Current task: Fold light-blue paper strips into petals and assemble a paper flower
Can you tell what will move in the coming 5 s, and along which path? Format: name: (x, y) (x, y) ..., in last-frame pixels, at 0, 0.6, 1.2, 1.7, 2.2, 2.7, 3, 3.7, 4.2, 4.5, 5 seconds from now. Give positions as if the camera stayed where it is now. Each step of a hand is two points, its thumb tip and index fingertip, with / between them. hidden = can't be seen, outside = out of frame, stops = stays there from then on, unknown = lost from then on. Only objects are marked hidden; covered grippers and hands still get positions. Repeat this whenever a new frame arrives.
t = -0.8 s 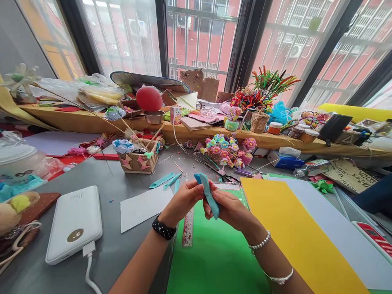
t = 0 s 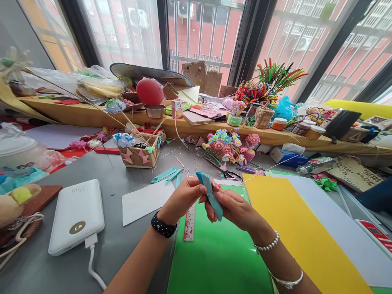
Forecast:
folded light-blue paper petals tied with thin wire: (210, 194) (209, 191) (210, 193) (211, 192) (211, 190) (213, 180) (210, 181) (212, 178) (213, 178) (214, 181) (216, 184)
left hand: (208, 187)/(214, 190) (209, 184)/(214, 189) (208, 184)/(216, 188) (209, 182)/(218, 185) (209, 181)/(216, 185) (213, 180)/(210, 170) (215, 184)/(209, 173) (210, 177)/(205, 169) (211, 178)/(205, 173) (214, 181)/(210, 177) (217, 184)/(213, 180)
right hand: (216, 193)/(214, 216) (215, 189)/(206, 200) (215, 189)/(209, 212) (213, 190)/(210, 209) (213, 189)/(209, 204) (217, 187)/(215, 193) (215, 188)/(211, 191) (222, 186)/(216, 174) (221, 181)/(219, 178) (223, 180)/(221, 181) (220, 185)/(217, 184)

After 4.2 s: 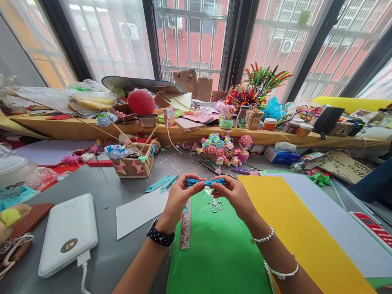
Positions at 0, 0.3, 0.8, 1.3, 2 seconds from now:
folded light-blue paper petals tied with thin wire: (206, 183) (207, 186) (210, 189) (210, 194) (208, 191)
left hand: (204, 183)/(198, 178) (206, 186)/(203, 182) (209, 189)/(206, 185) (210, 190)/(209, 191) (207, 186)/(200, 177)
right hand: (213, 185)/(212, 182) (215, 184)/(214, 185) (213, 190)/(211, 189) (212, 191)/(211, 206) (213, 189)/(207, 202)

